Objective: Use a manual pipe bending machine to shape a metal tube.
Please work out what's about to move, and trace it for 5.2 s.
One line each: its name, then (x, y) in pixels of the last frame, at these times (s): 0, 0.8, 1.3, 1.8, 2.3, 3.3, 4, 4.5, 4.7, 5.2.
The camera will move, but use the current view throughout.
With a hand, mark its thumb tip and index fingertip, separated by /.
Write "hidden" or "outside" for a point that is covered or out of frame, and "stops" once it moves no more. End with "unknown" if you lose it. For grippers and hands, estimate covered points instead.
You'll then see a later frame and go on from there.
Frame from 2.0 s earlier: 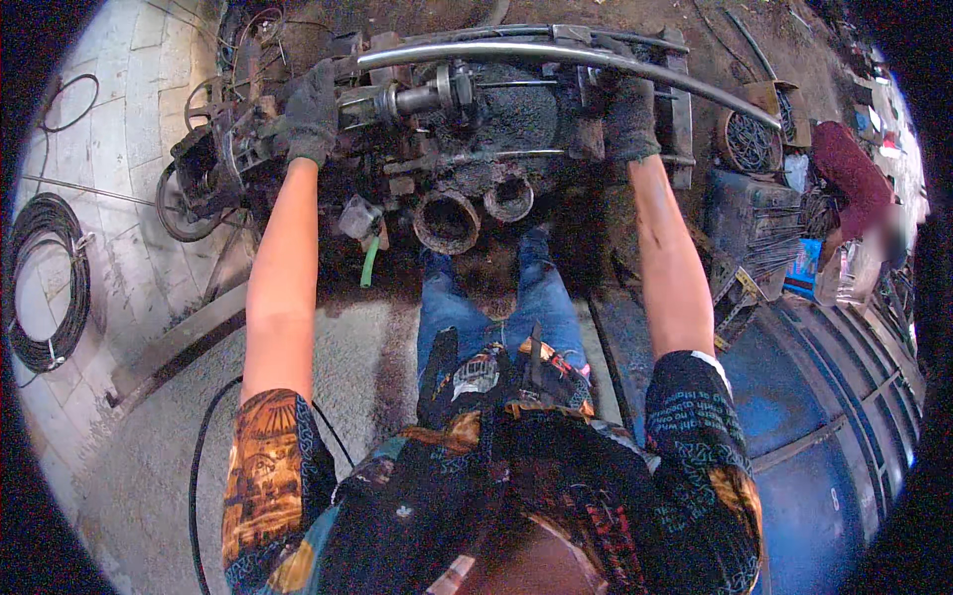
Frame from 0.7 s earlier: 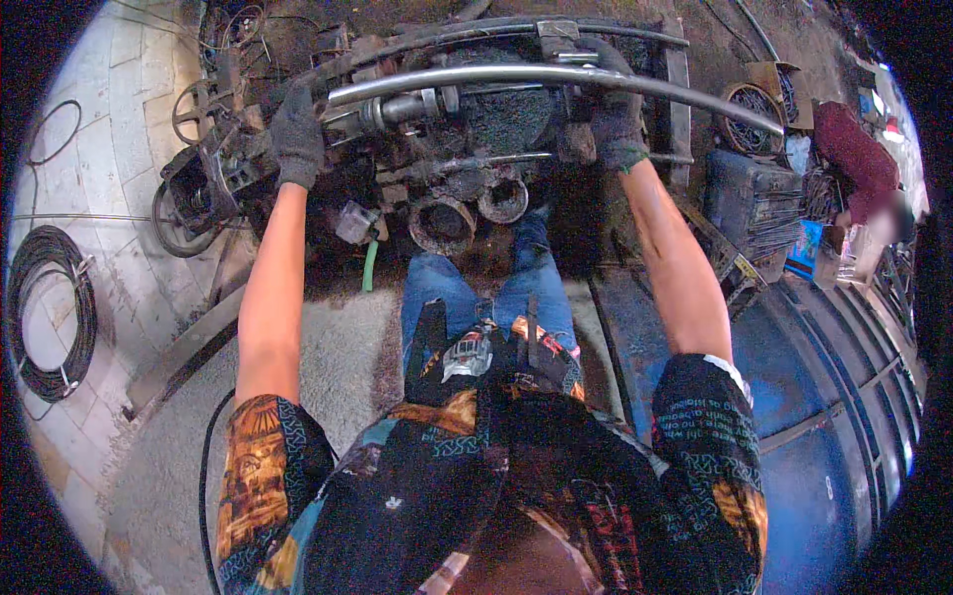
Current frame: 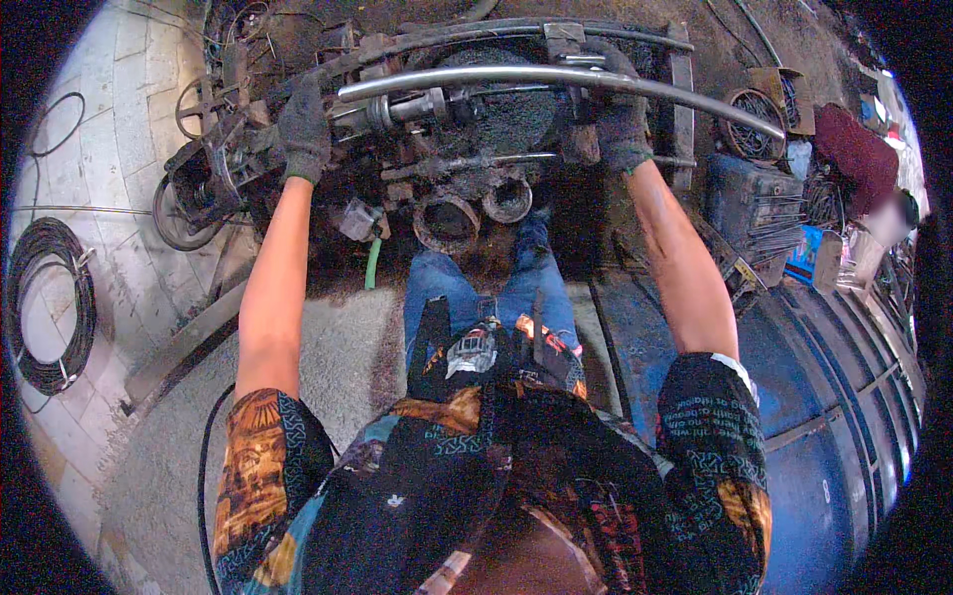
long shiny metal tube: (563, 74) (560, 75) (554, 71) (550, 72) (550, 67) (510, 55) (513, 43) (514, 43) (512, 42) (506, 42)
right hand: (605, 61)/(589, 58) (605, 60)/(592, 59) (593, 58)/(574, 47) (593, 54)/(574, 56) (593, 51)/(573, 47) (559, 56)/(573, 43) (535, 43)/(543, 28) (536, 36)/(540, 24) (530, 37)/(538, 27) (527, 37)/(534, 28)

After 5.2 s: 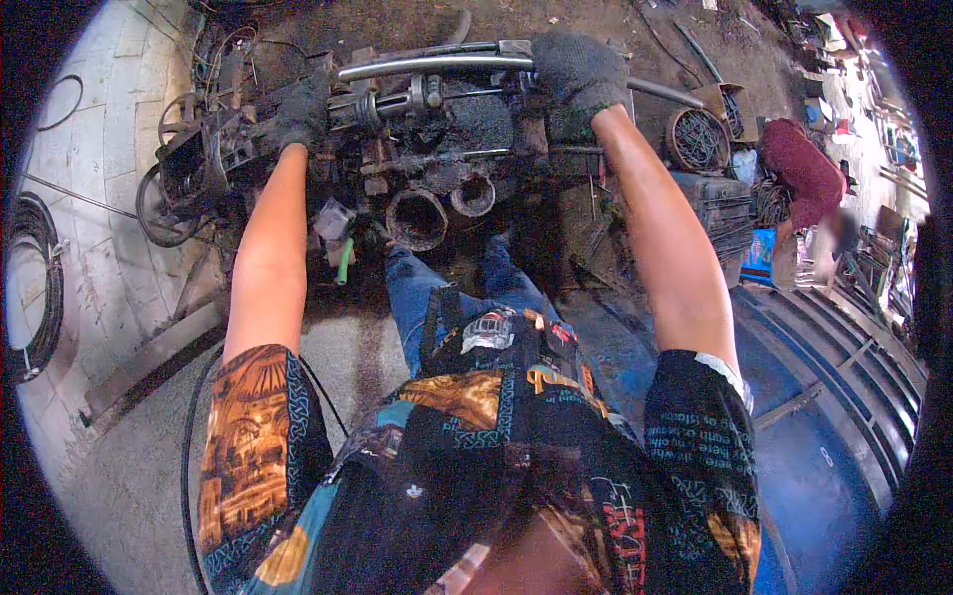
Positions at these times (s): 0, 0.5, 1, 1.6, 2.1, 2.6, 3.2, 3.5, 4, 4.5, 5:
long shiny metal tube: (524, 62) (519, 61) (518, 55) (538, 66) (552, 68) (545, 61) (542, 59) (542, 57) (540, 55) (532, 53) (530, 53)
left hand: (320, 98)/(323, 78) (319, 87)/(325, 77) (331, 78)/(325, 74) (362, 133)/(338, 109) (382, 141)/(352, 113) (375, 138)/(346, 113) (371, 126)/(343, 106) stops
right hand: (543, 59)/(546, 53) (535, 64)/(540, 56) (531, 55)/(536, 51) (551, 60)/(553, 59) (565, 64)/(564, 62) (540, 61)/(552, 66) (548, 62)/(552, 59) (544, 53)/(553, 57) (537, 56)/(546, 59) stops

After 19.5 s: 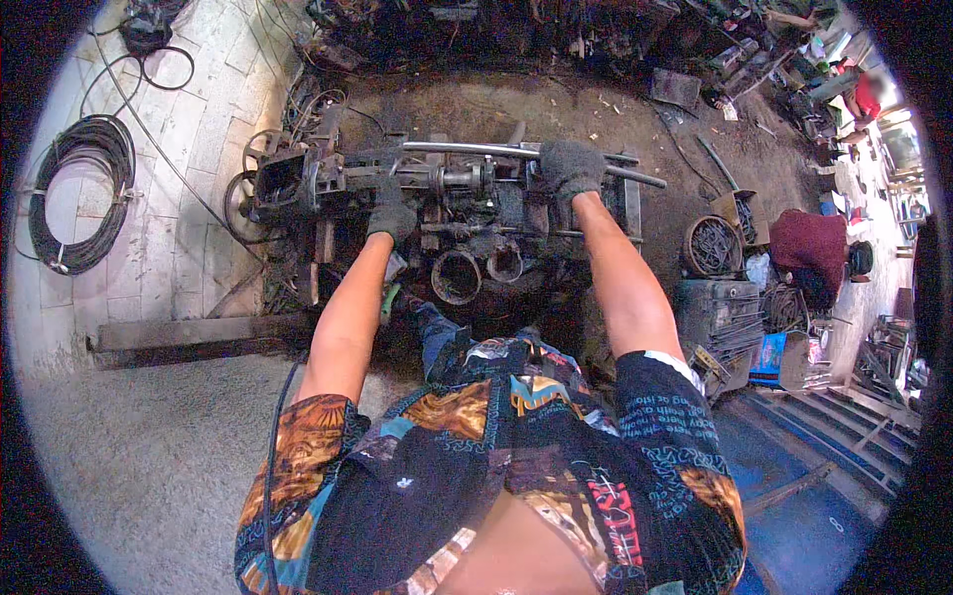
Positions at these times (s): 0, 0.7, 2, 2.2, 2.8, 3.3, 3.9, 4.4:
left hand: (409, 205)/(392, 175) (415, 201)/(392, 175) (416, 203)/(394, 175) (416, 202)/(394, 172) (413, 199)/(397, 177) (412, 201)/(398, 177) (406, 301)/(395, 297) (411, 318)/(389, 304)

